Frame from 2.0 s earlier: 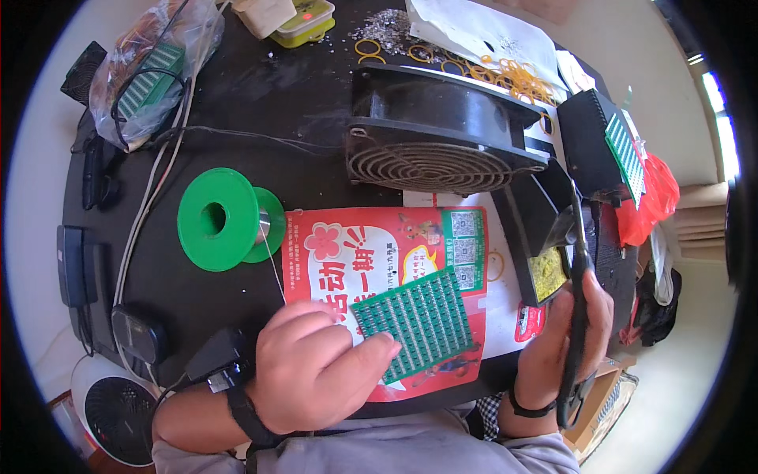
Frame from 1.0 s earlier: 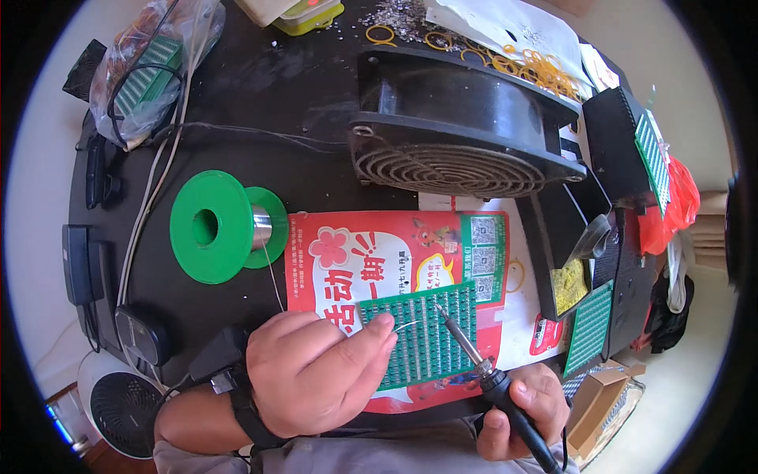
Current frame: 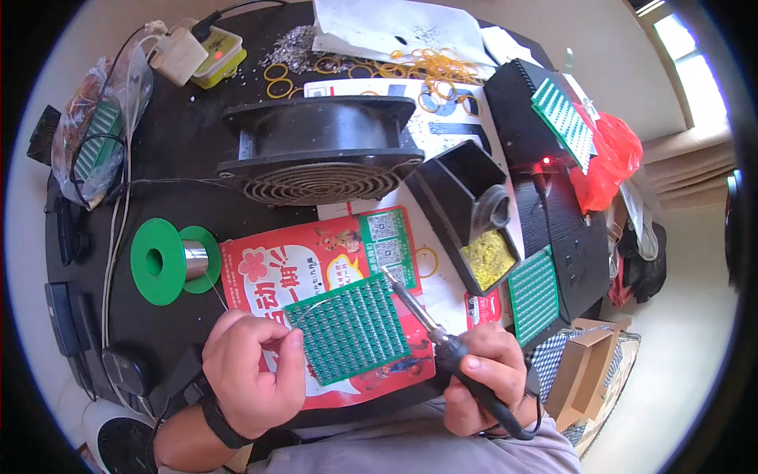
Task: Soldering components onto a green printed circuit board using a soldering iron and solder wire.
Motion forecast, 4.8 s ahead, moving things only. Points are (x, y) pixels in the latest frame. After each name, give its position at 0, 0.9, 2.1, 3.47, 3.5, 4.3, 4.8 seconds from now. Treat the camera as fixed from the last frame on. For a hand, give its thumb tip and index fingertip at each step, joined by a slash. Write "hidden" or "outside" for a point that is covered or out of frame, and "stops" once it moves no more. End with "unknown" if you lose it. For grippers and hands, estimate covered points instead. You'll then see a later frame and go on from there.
black soldering iron: (451, 353) (429, 359) (404, 365) (402, 370) (402, 370) (404, 372) (405, 376)
thin solder wire: (303, 318) (319, 323) (325, 321) (326, 322) (326, 322) (331, 333) (332, 336)
left hand: (291, 332)/(281, 336) (303, 338)/(297, 343) (314, 345)/(305, 342) (309, 349)/(306, 336) (309, 349)/(305, 336) (314, 361)/(310, 349) (318, 360)/(315, 347)
right hand: (434, 387)/(458, 360) (422, 380)/(446, 355) (401, 385)/(416, 367) (400, 392)/(415, 372) (400, 392)/(415, 372) (397, 391)/(414, 378) (405, 397)/(419, 379)

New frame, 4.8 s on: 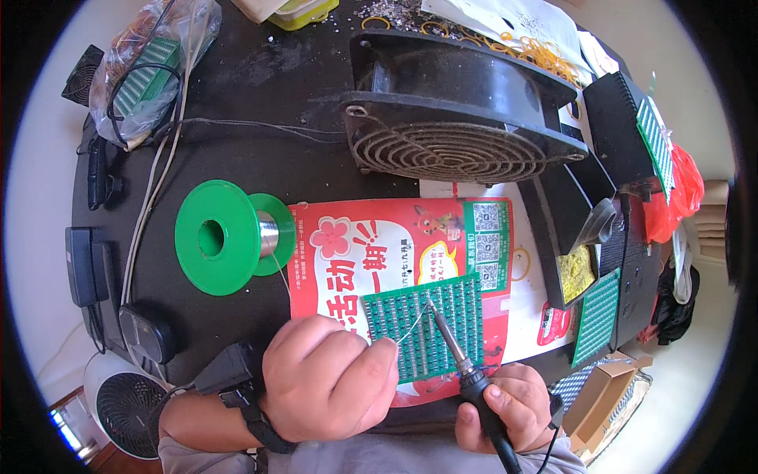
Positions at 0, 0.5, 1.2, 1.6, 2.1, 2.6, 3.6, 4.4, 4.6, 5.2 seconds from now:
green circuit board: (425, 328) (425, 328) (425, 328) (425, 328) (425, 328) (425, 328) (423, 327) (427, 313) stops
black soldering iron: (473, 384) (472, 389) (469, 387) (472, 393) (472, 397) (471, 400) (472, 401) (475, 388) (473, 387) (477, 398)
thin solder wire: (407, 332) (410, 336) (414, 332) (414, 334) (416, 335) (418, 337) (420, 341) (415, 332) (415, 331) (417, 343)
left hand: (383, 355)/(388, 342) (383, 362)/(393, 347) (377, 356)/(389, 347) (383, 362)/(398, 342) (383, 367)/(399, 345) (380, 368)/(401, 344) (407, 381)/(403, 345) (380, 364)/(394, 341) stops
right hand: (462, 405)/(492, 391) (459, 410)/(486, 398) (459, 410)/(484, 399) (457, 411)/(484, 400) (458, 414)/(485, 406) (455, 417)/(485, 411) (455, 418)/(483, 411) (463, 409)/(489, 396) (463, 407)/(489, 393) (463, 415)/(491, 406)

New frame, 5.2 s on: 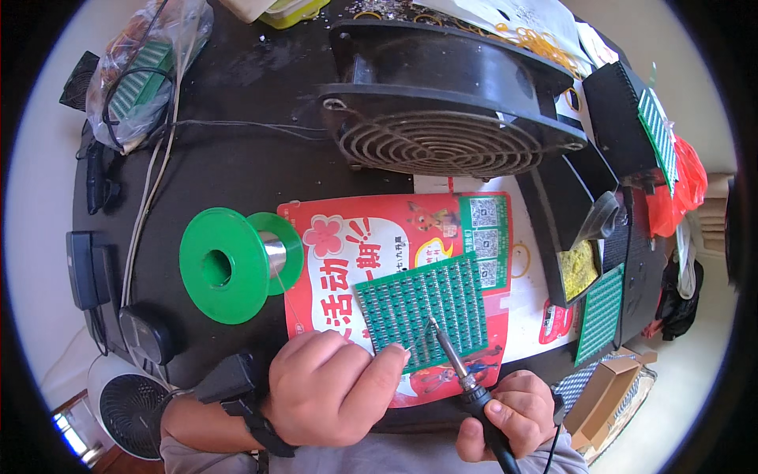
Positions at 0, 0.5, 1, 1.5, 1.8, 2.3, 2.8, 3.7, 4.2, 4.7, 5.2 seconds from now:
left hand: (381, 366)/(390, 350) (383, 364)/(393, 348) (384, 359)/(387, 346) (377, 373)/(398, 357) (382, 368)/(391, 360) (379, 374)/(400, 355) (382, 375)/(401, 356) (381, 374)/(401, 354) (383, 366)/(398, 350) (406, 376)/(399, 350) (403, 371)/(397, 342)

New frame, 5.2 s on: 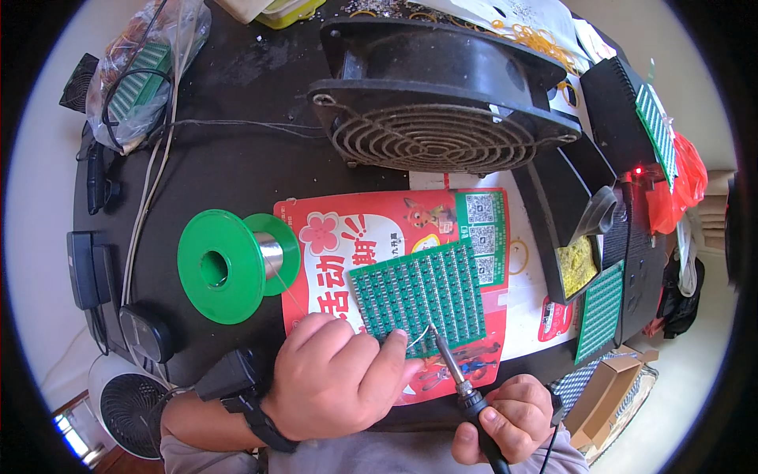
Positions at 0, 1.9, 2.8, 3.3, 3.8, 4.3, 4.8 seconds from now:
left hand: (401, 369)/(395, 340) (380, 355)/(384, 354) (386, 372)/(399, 353) (392, 372)/(404, 354) (383, 376)/(402, 357) (385, 370)/(402, 355) (385, 370)/(400, 358)

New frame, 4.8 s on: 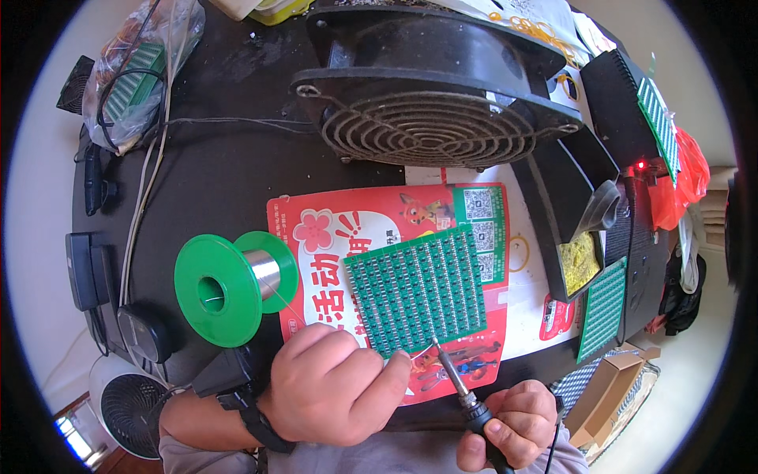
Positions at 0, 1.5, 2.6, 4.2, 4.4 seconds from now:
black soldering iron: (476, 415) (496, 417) (633, 290) (566, 353) (567, 347)
right hand: (467, 431)/(492, 426) (497, 441)/(516, 425) (601, 301)/(636, 286) (525, 375)/(566, 378) (525, 372)/(569, 374)

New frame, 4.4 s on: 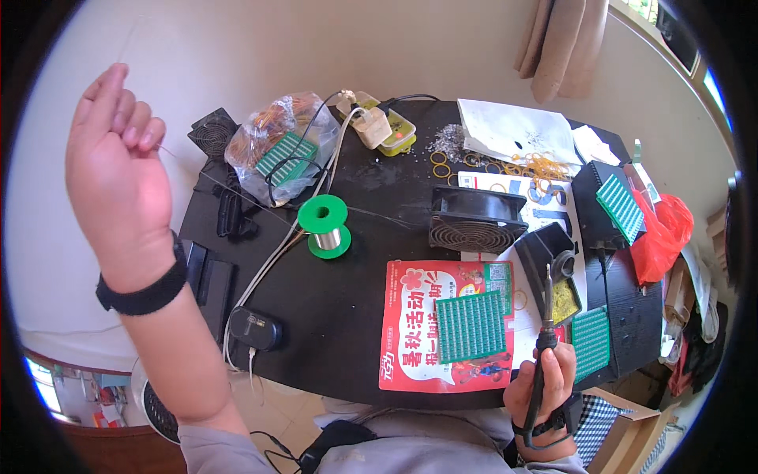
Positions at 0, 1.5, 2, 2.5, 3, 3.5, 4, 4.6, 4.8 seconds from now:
black soldering iron: (546, 341) (549, 346) (553, 347) (551, 349) (551, 349) (578, 342) (568, 410) (410, 385) (412, 381)
green solder spool: (324, 226) (324, 226) (324, 226) (324, 226) (277, 264) (293, 437) hidden hidden hidden
thin solder wire: (124, 50) (136, 264) (143, 280) (152, 299) hidden hidden hidden hidden hidden
left hand: (118, 74)/(125, 75) (76, 79)/(78, 82) unknown
right hand: (524, 366)/(546, 351) (529, 370)/(551, 356) (531, 371)/(556, 357) (530, 373)/(554, 360) (530, 373)/(552, 360) (564, 363)/(586, 340) (559, 396)/(573, 370) (396, 399)/(382, 386) (396, 399)/(391, 386)

